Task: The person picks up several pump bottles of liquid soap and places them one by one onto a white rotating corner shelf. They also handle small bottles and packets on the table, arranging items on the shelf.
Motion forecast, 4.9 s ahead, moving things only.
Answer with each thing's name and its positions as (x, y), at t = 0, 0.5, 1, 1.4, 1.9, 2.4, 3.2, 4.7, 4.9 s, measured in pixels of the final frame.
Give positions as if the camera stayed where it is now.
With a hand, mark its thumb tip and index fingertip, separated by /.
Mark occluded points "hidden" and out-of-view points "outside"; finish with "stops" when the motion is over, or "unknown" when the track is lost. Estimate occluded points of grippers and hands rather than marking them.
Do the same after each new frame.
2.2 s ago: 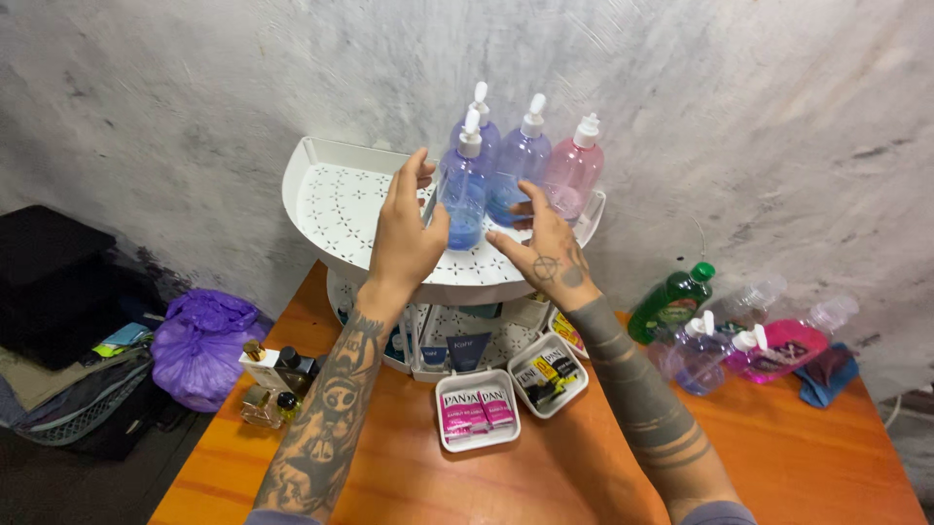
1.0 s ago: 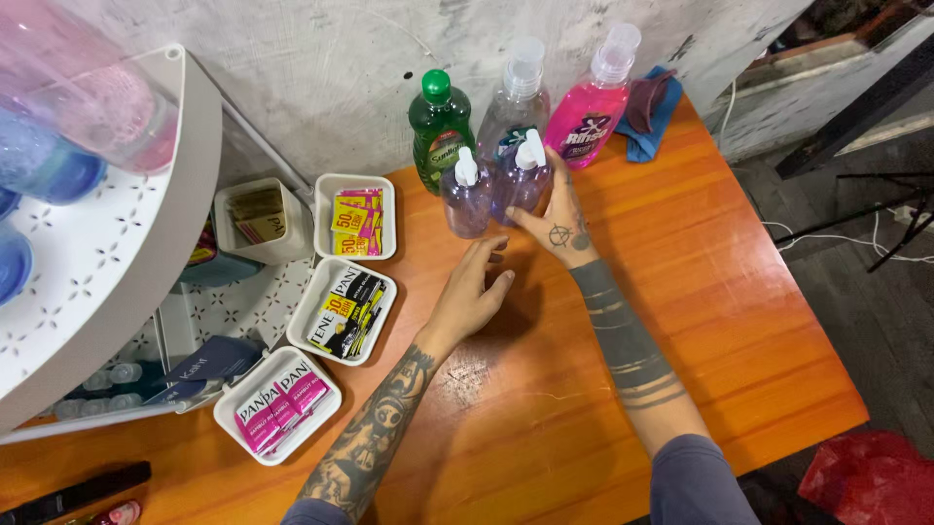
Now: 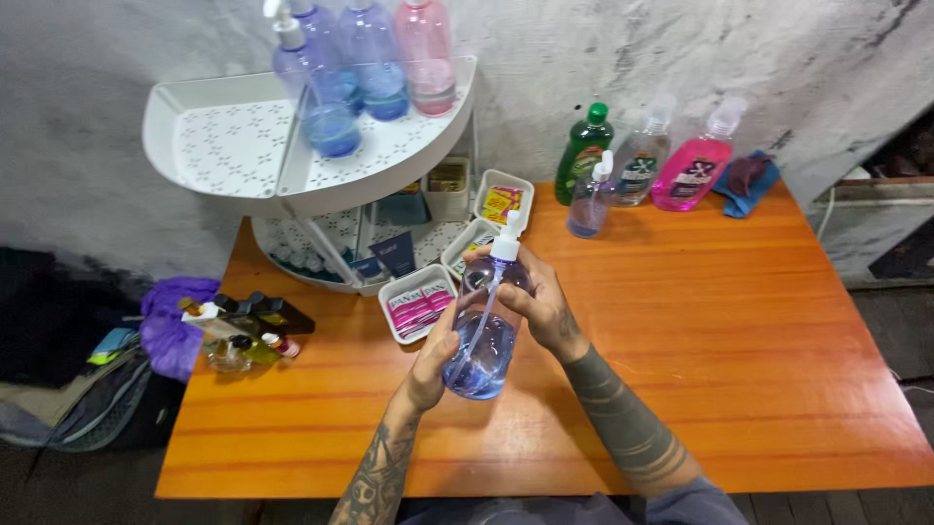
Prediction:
purple pump bottle: (486, 324) (397, 333) (427, 271) (416, 281) (368, 255) (367, 282) (359, 280) (426, 285) (442, 293)
left hand: (453, 336)/(484, 294) (361, 349)/(418, 311) (415, 298)/(437, 271) (409, 319)/(412, 249) (355, 272)/(348, 245) (360, 271)/(335, 234) (351, 276)/(309, 243) (454, 322)/(380, 253) (445, 337)/(446, 278)
right hand: (502, 293)/(480, 252) (400, 272)/(376, 263) (404, 272)/(419, 230) (435, 220)/(419, 197) (406, 297)/(413, 241) (412, 294)/(411, 258) (416, 310)/(419, 266) (448, 258)/(433, 243) (469, 258)/(437, 245)

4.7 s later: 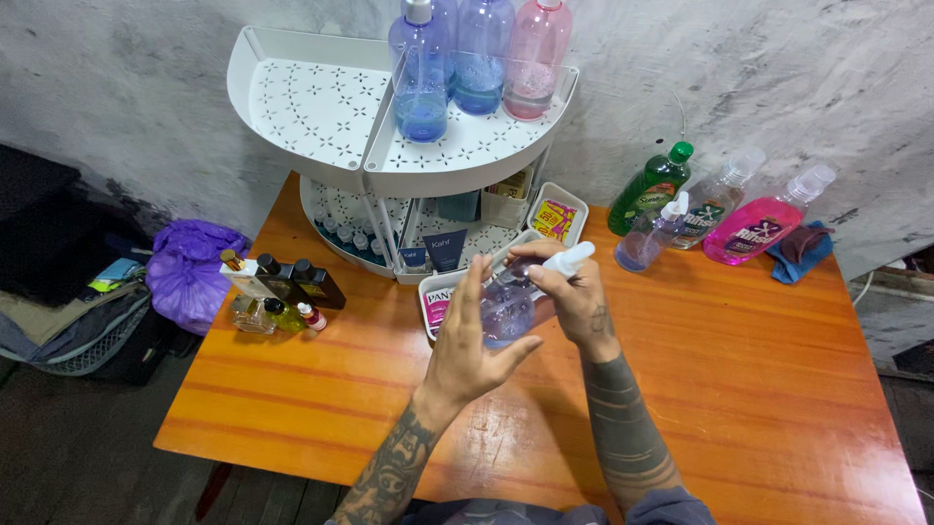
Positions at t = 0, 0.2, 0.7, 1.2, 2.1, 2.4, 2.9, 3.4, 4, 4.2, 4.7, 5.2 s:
purple pump bottle: (515, 299) (534, 311) (521, 297) (532, 305) (517, 263) (523, 226) (533, 190) (495, 38) (472, 71) (470, 77) (468, 76) (473, 94)
left hand: (537, 342)/(475, 258) (520, 355)/(518, 292) (513, 339)/(504, 285) (528, 353)/(503, 268) (473, 289)/(475, 247) (523, 292)/(476, 225) (512, 259)/(487, 170) (431, 140)/(438, 91) (445, 144)/(450, 113) (444, 145)/(450, 115) (443, 142)/(444, 106) (469, 136)/(473, 98)
right hand: (537, 274)/(517, 255) (573, 281)/(537, 261) (526, 286)/(525, 255) (567, 245)/(529, 228) (552, 245)/(521, 213) (562, 228)/(550, 181) (558, 181)/(557, 111) (511, 15)/outside (464, 62)/(485, 5) (460, 67)/(482, 13) (457, 70)/(486, 7) (557, 158)/(594, 107)

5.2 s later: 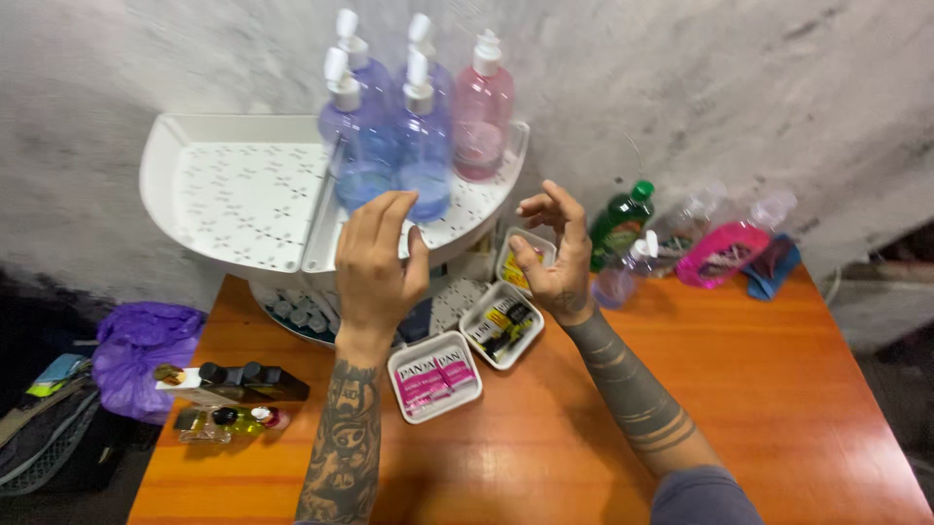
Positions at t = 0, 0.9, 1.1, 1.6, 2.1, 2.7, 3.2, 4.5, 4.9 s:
purple pump bottle: (622, 274) (628, 286) (606, 311) (542, 434) (536, 415) (522, 435) (457, 409) (538, 442) (535, 468)
left hand: (413, 232)/(410, 195) (596, 341)/(597, 311) (590, 323)/(567, 284) (514, 401)/(547, 389) (548, 457)/(507, 377) (539, 472)/(493, 405) (444, 455)/(451, 363) (491, 410)/(533, 381) (512, 408)/(547, 409)
right hand: (514, 238)/(546, 182) (609, 298)/(641, 272) (598, 332)/(612, 290) (580, 413)/(535, 355) (576, 386)/(551, 352) (563, 425)/(535, 374) (487, 474)/(516, 385) (566, 466)/(575, 353) (588, 439)/(541, 410)

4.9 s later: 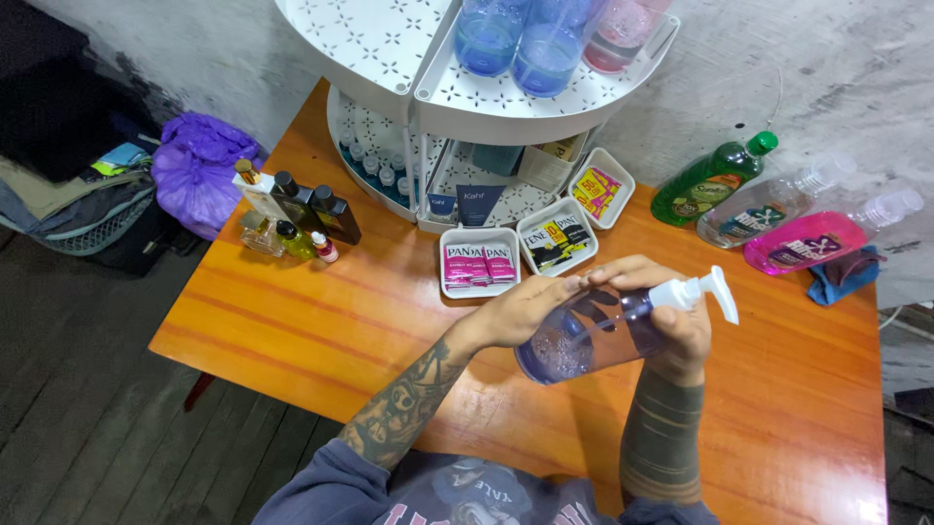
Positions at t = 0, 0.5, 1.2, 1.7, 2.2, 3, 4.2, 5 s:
purple pump bottle: (591, 332) (618, 267) (610, 304) (622, 302) (608, 257) outside (613, 70) (613, 66)
left hand: (579, 283)/(604, 300) (578, 245)/(597, 226) (585, 259)/(615, 278) (591, 258)/(617, 275) (575, 204)/(591, 210) (562, 138)/(568, 101) (540, 171)/(567, 136) (403, 266)/(406, 247)
right hand: (663, 314)/(618, 285) (677, 257)/(665, 212) (673, 328)/(647, 242) (687, 326)/(669, 240) (654, 281)/(662, 185) outside (618, 44)/outside (465, 239)/(504, 211)

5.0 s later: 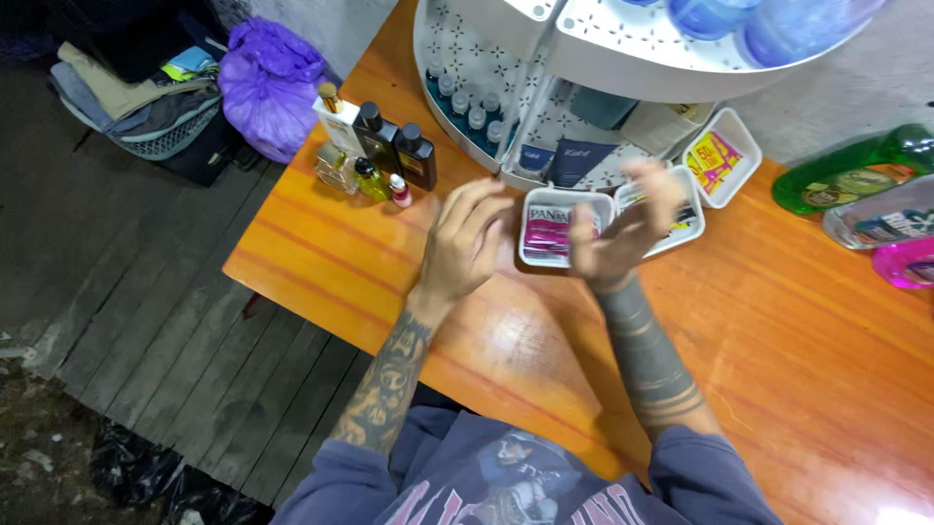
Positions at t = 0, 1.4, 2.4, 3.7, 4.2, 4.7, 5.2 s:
black perfume bottle: (416, 157) (419, 143) (551, 234) (668, 274) (648, 284) (511, 242) (475, 241)
left hand: (496, 223)/(505, 203) (420, 231)/(421, 214) (529, 236)/(559, 219) (648, 310)/(640, 251) (632, 298)/(648, 281) (511, 266)/(497, 219) (470, 262)/(462, 227)
right hand: (580, 203)/(648, 178) (415, 160)/(427, 126) (537, 304)/(583, 217) (668, 276)/(666, 243) (640, 281)/(652, 238) (502, 250)/(528, 221) (468, 256)/(477, 230)

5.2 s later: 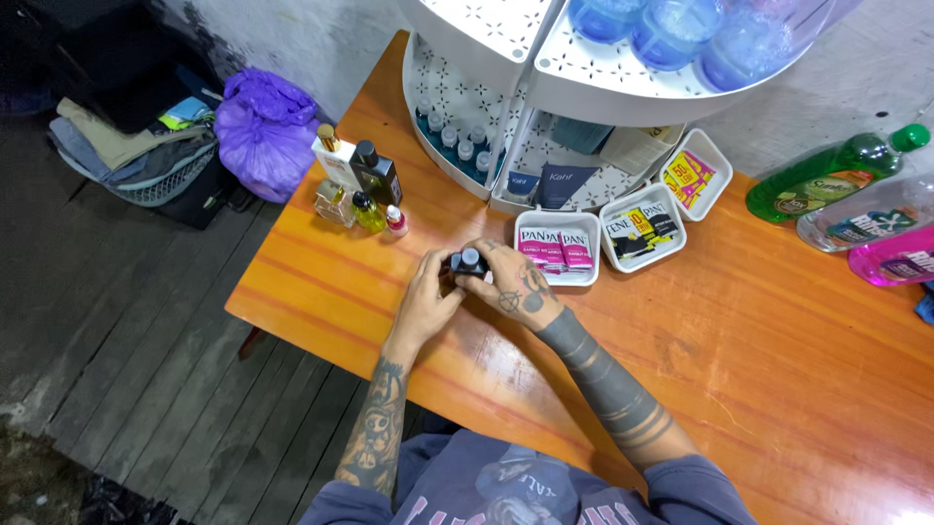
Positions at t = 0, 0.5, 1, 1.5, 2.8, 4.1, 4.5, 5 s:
purple pump bottle with blue soap: (606, 16) (606, 16) outside outside outside outside stops
left hand: (464, 287)/(454, 254) (477, 136)/(496, 60) outside outside outside outside outside outside
right hand: (461, 282)/(468, 256) (602, 68)/(605, 15) outside outside outside unknown

